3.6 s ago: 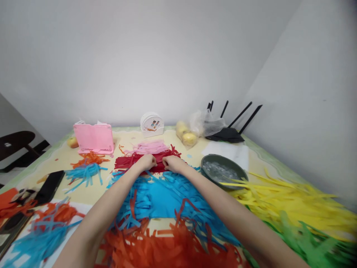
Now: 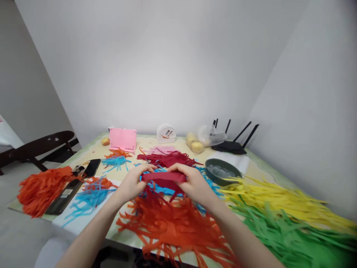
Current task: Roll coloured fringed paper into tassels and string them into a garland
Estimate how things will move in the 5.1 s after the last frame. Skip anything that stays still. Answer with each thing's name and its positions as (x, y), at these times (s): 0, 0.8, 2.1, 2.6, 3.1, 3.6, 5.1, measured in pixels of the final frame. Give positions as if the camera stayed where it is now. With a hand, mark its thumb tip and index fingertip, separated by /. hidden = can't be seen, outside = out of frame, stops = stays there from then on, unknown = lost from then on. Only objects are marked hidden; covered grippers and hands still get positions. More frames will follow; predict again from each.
red fringed paper sheet: (163, 179) (172, 188) (170, 193) (171, 194) (170, 193) (170, 197) (171, 197)
left hand: (147, 179)/(155, 178) (149, 192)/(159, 189) (160, 190)/(154, 194) (154, 192)/(157, 200) (158, 190)/(158, 184) (160, 189)/(155, 194) (162, 194)/(164, 198)
right hand: (176, 179)/(167, 175) (196, 192)/(189, 198) (180, 193)/(189, 201) (188, 194)/(190, 201) (182, 192)/(181, 192) (183, 193)/(187, 200) (183, 197)/(177, 198)

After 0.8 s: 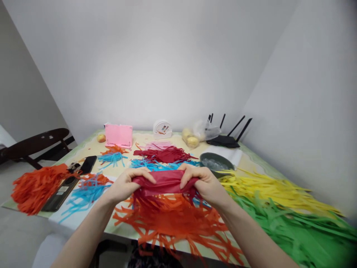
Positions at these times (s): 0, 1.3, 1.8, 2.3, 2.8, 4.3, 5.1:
red fringed paper sheet: (166, 181) (164, 186) (165, 187) (164, 186) (164, 190) (165, 189) (166, 195)
left hand: (144, 186)/(154, 183) (154, 183)/(149, 188) (148, 185)/(151, 193) (153, 183)/(153, 178) (155, 182)/(150, 188) (156, 187)/(158, 191) (159, 199)/(164, 194)
right hand: (189, 184)/(182, 190) (173, 185)/(182, 192) (181, 186)/(183, 192) (176, 185)/(175, 184) (176, 185)/(180, 192) (176, 189)/(171, 190) (179, 197)/(167, 193)

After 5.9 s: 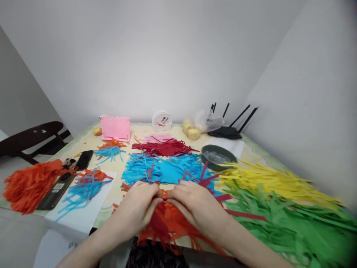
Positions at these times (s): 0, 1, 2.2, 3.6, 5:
red fringed paper sheet: (165, 198) (163, 195) (164, 178) (156, 185) (156, 191)
left hand: (160, 199)/(158, 205) (156, 198)/(163, 196) (162, 177)/(167, 171) (157, 180)/(159, 183) (155, 191)/(158, 191)
right hand: (168, 199)/(168, 203) (181, 198)/(168, 201) (163, 178)/(160, 174) (161, 183)/(157, 181) (160, 185)/(159, 187)

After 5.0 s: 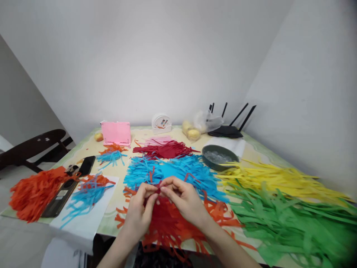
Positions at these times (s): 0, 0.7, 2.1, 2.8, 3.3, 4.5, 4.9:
red fringed paper sheet: (157, 194) (156, 191) (104, 165) stops
red fringed paper sheet: (165, 150) (165, 150) (165, 150) (167, 148) (168, 148) (150, 138) (110, 113)
left hand: (156, 194)/(159, 193) (156, 188)/(157, 189) (122, 154)/(124, 155) (168, 155)/(167, 152) (168, 152)/(167, 151) (141, 128)/(141, 129) (97, 99)/(98, 98)
right hand: (161, 187)/(160, 189) (163, 182)/(163, 188) (176, 149)/(175, 152) (174, 154)/(173, 152) (173, 154)/(173, 152) (164, 150)/(165, 147) (169, 149)/(170, 147)

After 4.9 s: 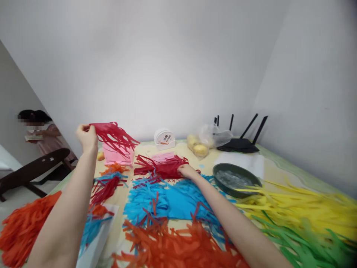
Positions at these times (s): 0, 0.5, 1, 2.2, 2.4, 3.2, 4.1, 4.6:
red fringed paper sheet: (109, 134) (153, 203) (165, 251) (150, 252) (160, 252) (171, 256) (175, 254) (175, 256)
left hand: (94, 123)/(96, 121) (145, 201)/(149, 199) (145, 233)/(154, 231) outside/(156, 230) (158, 246)/(153, 245) (152, 238)/(155, 237) (157, 245)/(161, 230) (154, 246)/(159, 248)
right hand: (174, 170)/(175, 167) (156, 209)/(148, 187) (200, 242)/(175, 228) (171, 239)/(169, 242) (170, 244)/(172, 243) (189, 246)/(186, 248) (195, 251)/(188, 243) (199, 258)/(188, 257)

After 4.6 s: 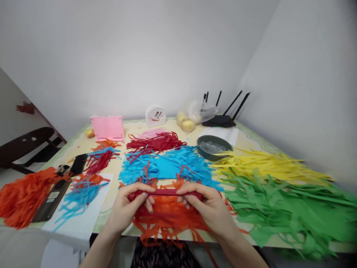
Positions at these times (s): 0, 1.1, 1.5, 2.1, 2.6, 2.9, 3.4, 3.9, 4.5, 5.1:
red fringed paper sheet: (165, 192) (163, 190) (161, 197) (158, 186) (161, 168) (156, 157) (153, 173) (165, 177) (156, 197) (159, 203)
left hand: (148, 192)/(152, 193) (152, 190)/(156, 192) (151, 198)/(158, 200) (155, 192)/(162, 189) (160, 166)/(164, 163) (152, 151)/(153, 151) (150, 161)/(149, 160) (162, 173)/(162, 177) (156, 193)/(158, 195) (160, 198)/(163, 201)
right hand: (182, 194)/(174, 195) (176, 191)/(170, 191) (177, 197)/(167, 201) (159, 193)/(160, 201) (164, 164)/(161, 164) (170, 153)/(164, 147) (206, 149)/(209, 146) (174, 171)/(173, 171) (163, 189)/(162, 193) (164, 194)/(162, 197)

